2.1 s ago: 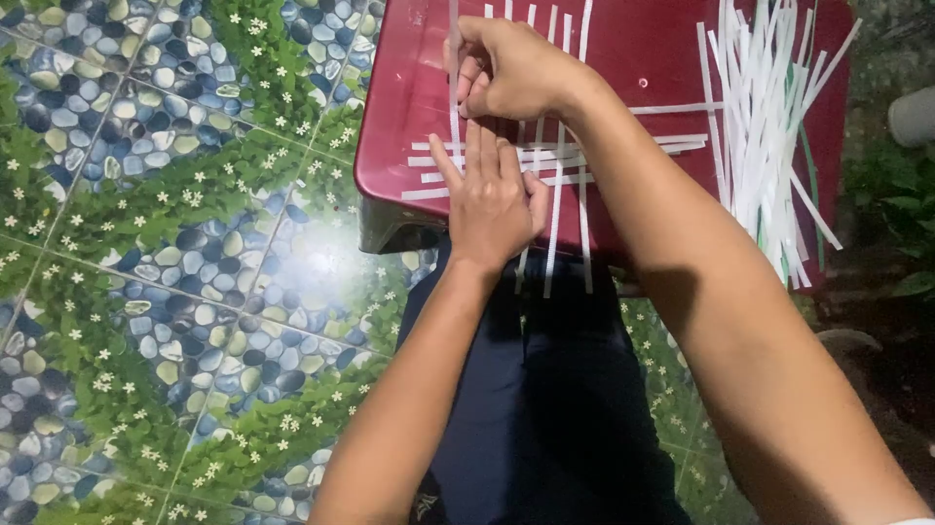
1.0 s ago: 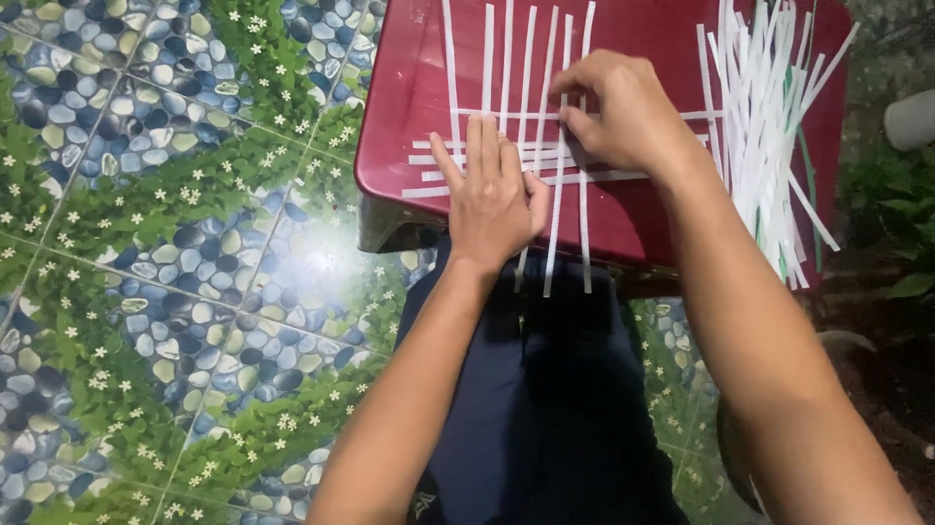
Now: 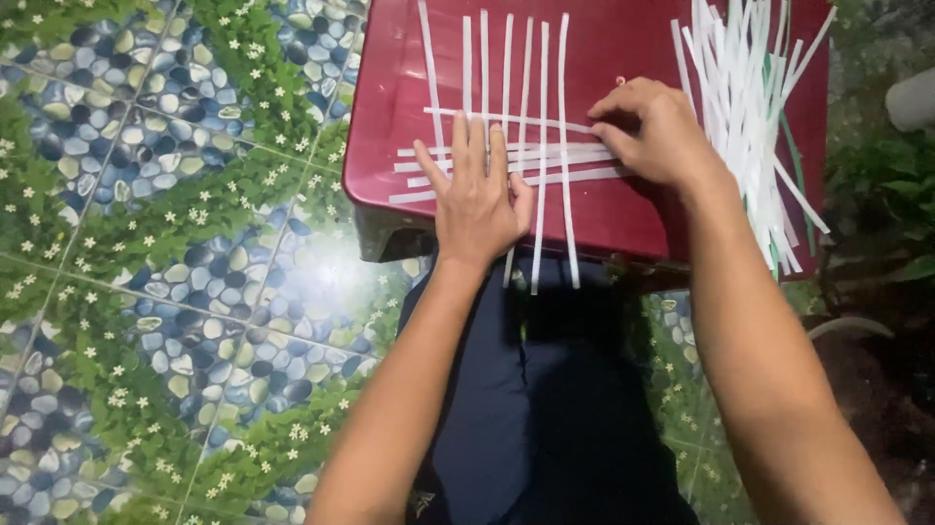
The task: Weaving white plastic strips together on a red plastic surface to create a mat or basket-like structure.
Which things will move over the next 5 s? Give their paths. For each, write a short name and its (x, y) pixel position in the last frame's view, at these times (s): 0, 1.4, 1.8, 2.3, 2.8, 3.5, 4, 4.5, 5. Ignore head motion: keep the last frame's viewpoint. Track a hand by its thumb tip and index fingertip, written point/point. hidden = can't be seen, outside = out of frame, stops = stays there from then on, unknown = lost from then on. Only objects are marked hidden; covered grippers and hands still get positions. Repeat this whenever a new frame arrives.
white plastic strip: (549, 124) (532, 128) (533, 126) (527, 135) stops
right hand: (595, 130)/(589, 114) (598, 171)/(595, 153) (576, 201)/(567, 184) (561, 202)/(589, 140) (548, 209)/(558, 116) (591, 194)/(575, 120) (571, 199)/(558, 127) (554, 202)/(547, 136) (563, 196)/(558, 134)

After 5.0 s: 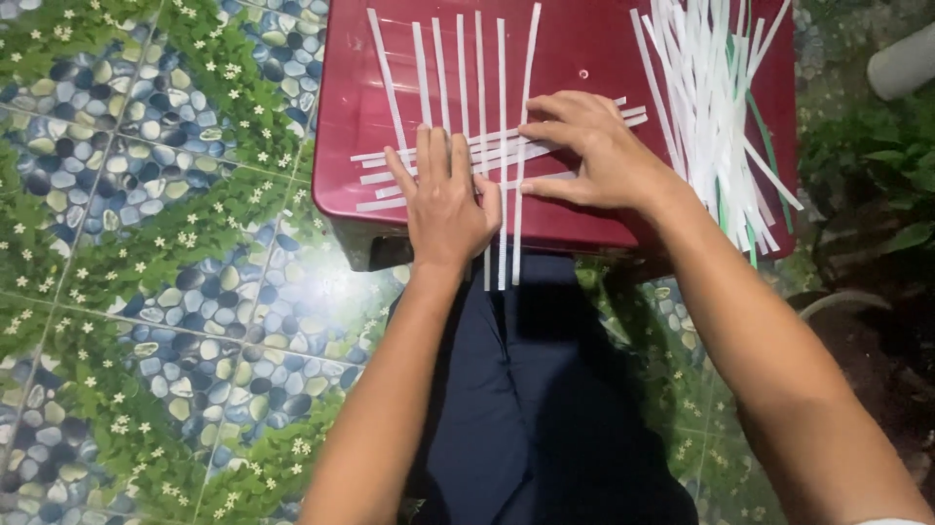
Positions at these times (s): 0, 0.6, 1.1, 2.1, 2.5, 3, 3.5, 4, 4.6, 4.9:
left hand: (477, 179)/(459, 138) (479, 183)/(460, 138) (476, 179)/(462, 135) (465, 175)/(461, 132) (460, 183)/(462, 137) (458, 199)/(456, 155) (457, 197)/(457, 150) (457, 194)/(457, 151) (488, 154)/(473, 93) (497, 128)/(506, 82)
right hand: (528, 193)/(518, 132) (502, 207)/(497, 126) (540, 195)/(530, 136) (521, 185)/(505, 138) (502, 190)/(487, 136) (502, 191)/(493, 157) (497, 185)/(492, 157) (494, 189)/(491, 153) (484, 202)/(483, 133) (487, 203)/(486, 130)

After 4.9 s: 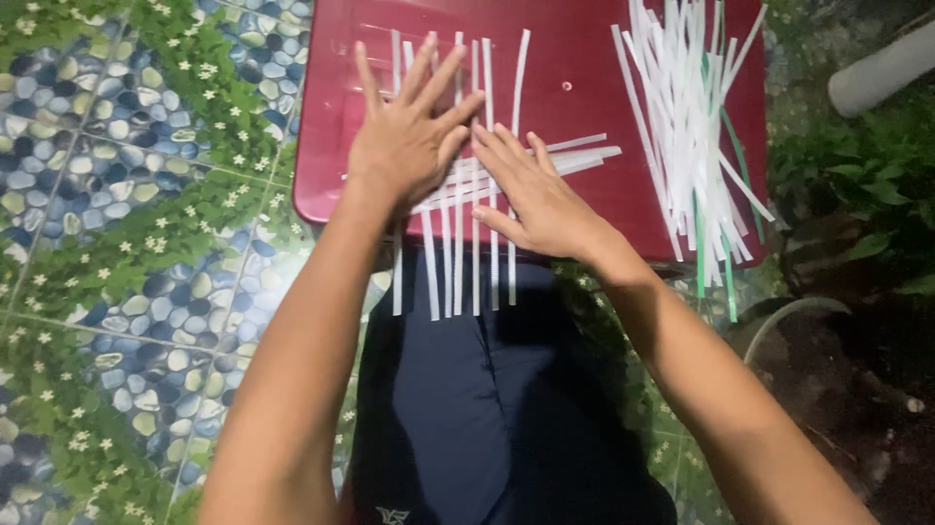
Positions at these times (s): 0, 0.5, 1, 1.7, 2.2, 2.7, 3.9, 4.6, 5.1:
left hand: (479, 135)/(488, 89) (458, 121)/(470, 81) stops
right hand: (469, 210)/(468, 137) (471, 209)/(463, 141) (444, 198)/(439, 160) (442, 189)/(443, 159) (443, 187)/(442, 159) (521, 200)/(517, 173) (524, 216)/(516, 194) (515, 210)/(511, 135) (529, 193)/(506, 153)

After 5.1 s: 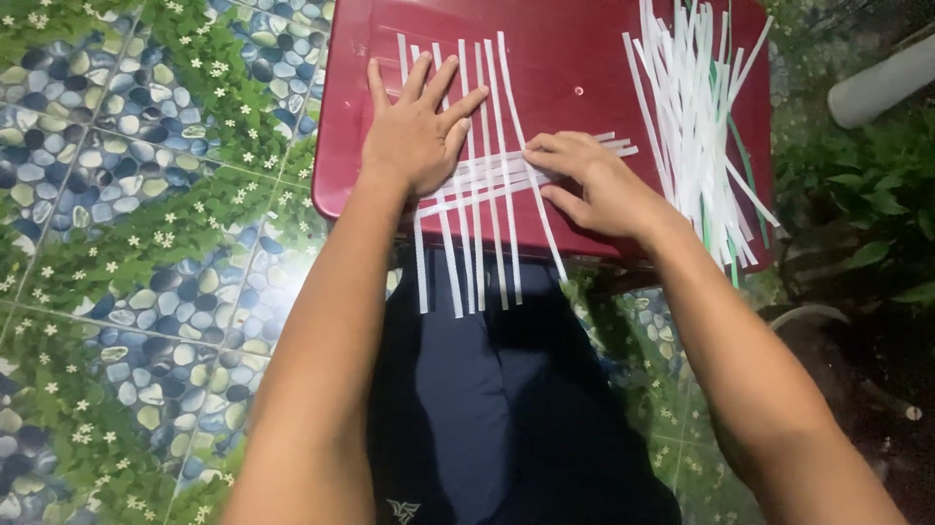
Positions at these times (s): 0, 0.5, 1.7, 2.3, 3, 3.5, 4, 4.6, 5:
woven lattice of white plastic strips: (467, 178) (470, 196) (485, 206) (486, 208) (485, 221) stops
white plastic strip: (526, 159) (535, 192) (548, 209) (546, 218) (546, 218) (546, 218) (547, 221) (545, 219) (549, 227)
left hand: (474, 122)/(488, 84) (479, 128)/(489, 100) (527, 175)/(553, 148) (525, 174)/(551, 147) (524, 189)/(550, 163) (525, 190)/(552, 162) (529, 189)/(552, 162) (527, 189)/(552, 162) (537, 182)/(560, 163)
right hand: (542, 195)/(521, 155) (544, 221)/(528, 181) (552, 240)/(539, 191) (515, 243)/(515, 193) (513, 246)/(519, 204) (514, 246)/(519, 207) (554, 256)/(549, 193) (554, 252)/(539, 205) (612, 211)/(616, 169)

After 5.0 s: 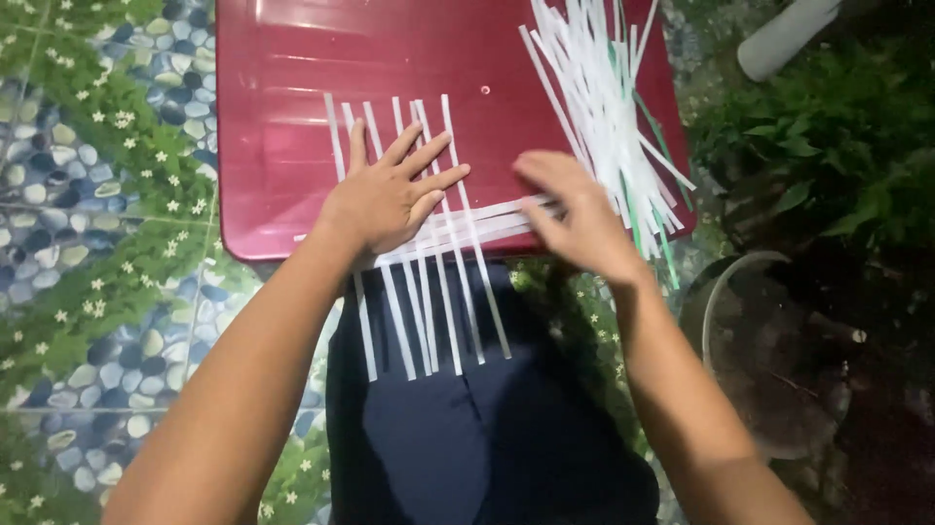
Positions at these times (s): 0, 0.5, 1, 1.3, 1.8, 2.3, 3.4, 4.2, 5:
white plastic strip: hidden hidden hidden hidden (608, 214) (589, 287) (610, 249) (562, 190) (553, 178)
left hand: (443, 195)/(465, 173) (454, 192)/(479, 170) (440, 204)/(464, 179) (437, 206)/(457, 179) (433, 202)/(451, 174) (437, 203)/(455, 176) (437, 198)/(456, 163) (420, 200)/(429, 168) (418, 203)/(422, 151)
right hand: (522, 209)/(515, 169) (602, 165)/(608, 144) (598, 162)/(602, 148) (624, 154)/(621, 141) (615, 224)/(602, 215) (607, 331)/(599, 304) (630, 285)/(618, 263) (595, 203)/(571, 188) (583, 185)/(559, 178)

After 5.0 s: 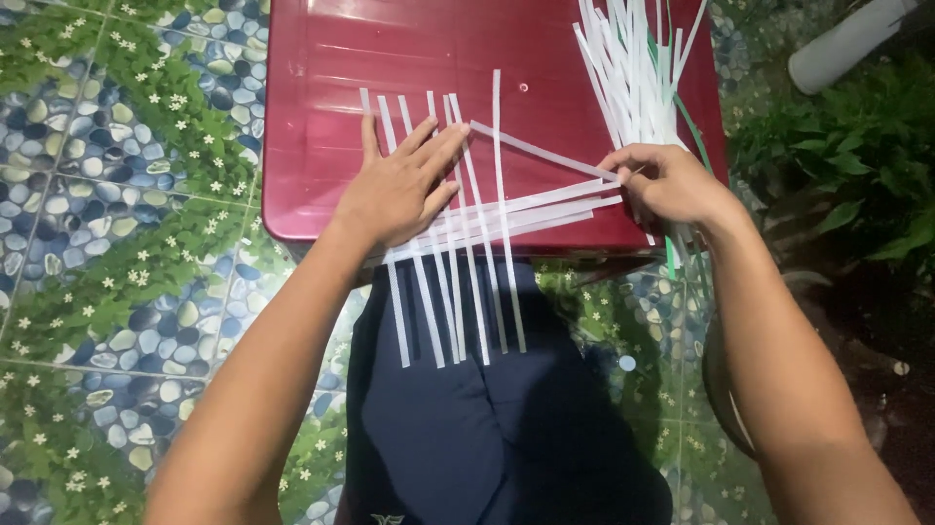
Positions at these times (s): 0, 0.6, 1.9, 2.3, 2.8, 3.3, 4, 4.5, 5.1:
white plastic strip: (599, 172) (604, 167) (637, 147) (606, 164) (618, 162) (603, 150) (587, 157) (577, 162) (585, 150)
left hand: (458, 185)/(467, 132) (462, 181)/(470, 118) (456, 178)/(463, 133) (455, 178)/(462, 133) (453, 176)/(456, 126) (455, 178)/(454, 126) (457, 181)/(452, 126) (455, 181)/(453, 118) (438, 165)/(425, 119)
right hand: (630, 182)/(605, 172) (632, 163)/(601, 162) (671, 157)/(656, 157) (630, 164)/(619, 163) (634, 159)/(622, 157) (616, 146)/(606, 149) (593, 153)/(587, 159) (581, 157)/(573, 163) (598, 143)/(585, 148)

